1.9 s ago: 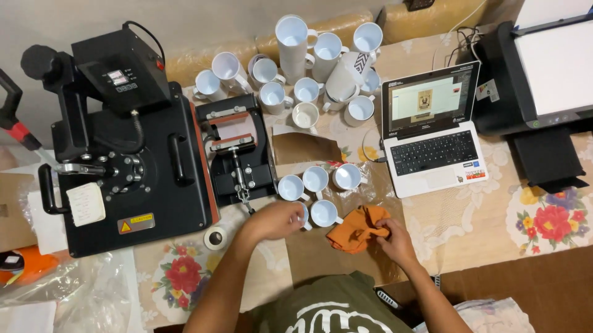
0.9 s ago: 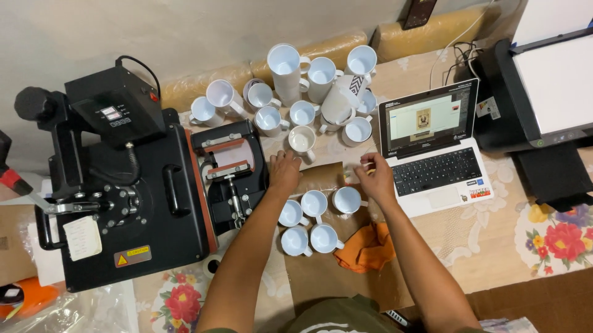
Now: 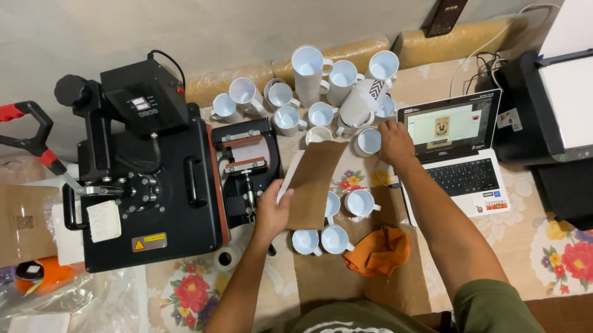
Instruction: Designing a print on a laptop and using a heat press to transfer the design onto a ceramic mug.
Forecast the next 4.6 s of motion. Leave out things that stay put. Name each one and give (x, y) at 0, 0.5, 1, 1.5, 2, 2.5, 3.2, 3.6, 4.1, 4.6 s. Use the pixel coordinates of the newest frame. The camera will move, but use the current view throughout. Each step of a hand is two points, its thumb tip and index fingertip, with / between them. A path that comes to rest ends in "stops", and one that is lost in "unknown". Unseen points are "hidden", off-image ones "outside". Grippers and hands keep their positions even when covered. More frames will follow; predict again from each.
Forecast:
brown and white wrapping sheet: (311, 183) (287, 190) (287, 220) (312, 221) (317, 217) (321, 232) (335, 284) (335, 308) (335, 296) (354, 243)
white ceramic mug: (369, 142) (359, 156) (317, 228) (282, 272) (274, 278) (272, 293) (268, 293) (273, 295) (277, 286) (279, 282)
left hand: (291, 191)/(292, 184) (269, 204)/(267, 193) (271, 231)/(255, 196) (296, 312)/(291, 249) (284, 304)/(286, 251) (268, 314)/(289, 256) (260, 296)/(287, 257) (257, 290)/(292, 262) (268, 290)/(302, 241) (272, 286)/(306, 240)
right hand: (382, 150)/(380, 130) (369, 173)/(374, 152) (338, 240)/(336, 202) (297, 296)/(298, 248) (283, 310)/(292, 253) outside/(285, 256) outside/(286, 301) (303, 330)/(299, 311) outside/(299, 304) (298, 323)/(288, 297)

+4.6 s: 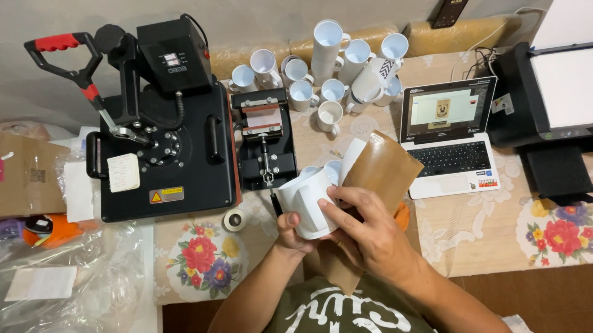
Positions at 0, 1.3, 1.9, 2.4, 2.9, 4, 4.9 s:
brown and white wrapping sheet: (372, 180) (339, 145) (311, 187) (304, 177) (311, 180) (319, 165) (307, 181)
white ceramic mug: (309, 203) (326, 183) (351, 177) (347, 189) (347, 195) (344, 187) (349, 181)
left hand: (297, 215)/(326, 182) (326, 229)/(325, 172) (306, 174)/(308, 152) (295, 164)/(287, 130) (302, 172)/(298, 143) (301, 190)/(318, 152) (260, 186)/(302, 161)
right hand: (328, 230)/(323, 202) (340, 206)/(365, 194) (366, 202)/(388, 189) (363, 207)/(380, 193) (366, 209)/(385, 190) (358, 201)/(378, 187) (367, 183)/(375, 181)

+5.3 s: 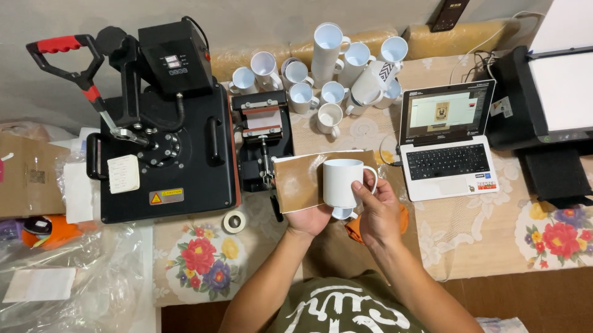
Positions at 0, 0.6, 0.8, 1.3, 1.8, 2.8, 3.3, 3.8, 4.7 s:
brown and white wrapping sheet: (310, 181) (340, 164) (335, 171) (329, 163) (317, 184) (323, 187) (323, 186) (326, 198) (327, 212)
white ceramic mug: (344, 182) (336, 186) (339, 186) (328, 188) (330, 188) (336, 186) (327, 186) (328, 191) (324, 196)
left hand: (277, 175)/(312, 155) (314, 181)/(335, 170) (322, 180)/(332, 173) (304, 178)/(326, 171) (311, 181)/(322, 177) (334, 191)/(333, 171) (341, 201)/(329, 171) (344, 217)/(334, 173) (341, 226)/(334, 174)
right hand: (355, 182)/(369, 184) (339, 187)/(360, 185) (332, 193)/(355, 187) (326, 214)/(355, 175) (330, 215)/(335, 194) (344, 210)/(352, 189) (347, 199)/(357, 190) (349, 198)/(359, 196) (347, 211)/(358, 199)

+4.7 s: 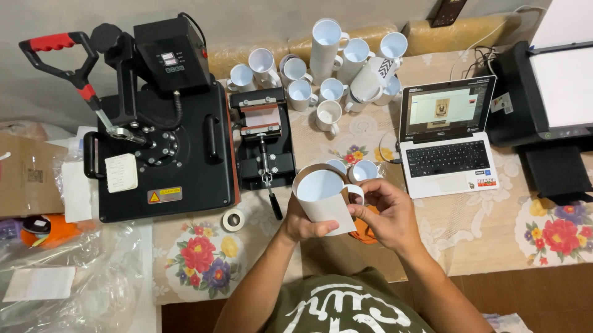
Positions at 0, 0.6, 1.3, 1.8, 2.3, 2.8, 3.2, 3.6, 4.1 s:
brown and white wrapping sheet: (326, 210) (328, 227) (321, 224) (320, 215) (316, 203) (297, 150) (312, 140) (316, 157) (312, 154)
white ceramic mug: (323, 193) (320, 202) (313, 201) (315, 194) (314, 186) (304, 149) (313, 133) (316, 152) (312, 151)
left hand: (341, 224)/(333, 171) (340, 240)/(338, 181) (328, 231)/(330, 183) (344, 225)/(337, 182) (339, 215)/(331, 175) (302, 163)/(294, 147) (258, 142)/(228, 128) (214, 92)/(180, 73) (214, 93)/(186, 72)
right hand: (346, 209)/(357, 197) (347, 215)/(356, 203) (340, 222)/(353, 213) (343, 213)/(353, 207) (335, 205)/(350, 196) (311, 150)/(323, 146) (322, 140)/(335, 131) (325, 159)/(337, 150) (320, 155)/(331, 146)

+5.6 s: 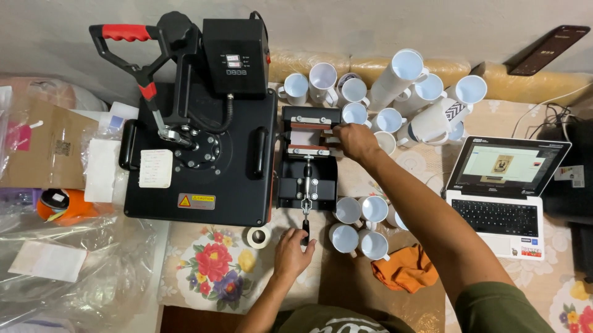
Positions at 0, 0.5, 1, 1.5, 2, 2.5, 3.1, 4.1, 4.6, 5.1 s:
black mug press lever: (306, 232) (305, 232) (306, 232) (305, 233) (303, 248) (307, 161) (293, 167) stops
left hand: (314, 240)/(306, 237) (313, 240)/(304, 238) (314, 239)/(302, 236) (316, 238)/(302, 231) (317, 262)/(303, 242) (317, 167)/(308, 149) (336, 218)/(323, 193) (402, 279)/(392, 263) (398, 272)/(389, 257) (405, 271)/(400, 261)
right hand: (347, 144)/(339, 138) (330, 139)/(322, 130) (322, 135)/(309, 128) (316, 134)/(305, 128) (308, 143)/(303, 128) (387, 218)/(391, 206) (431, 278)/(434, 269) (450, 269)/(446, 248) (456, 270)/(452, 245) (460, 270)/(456, 246)

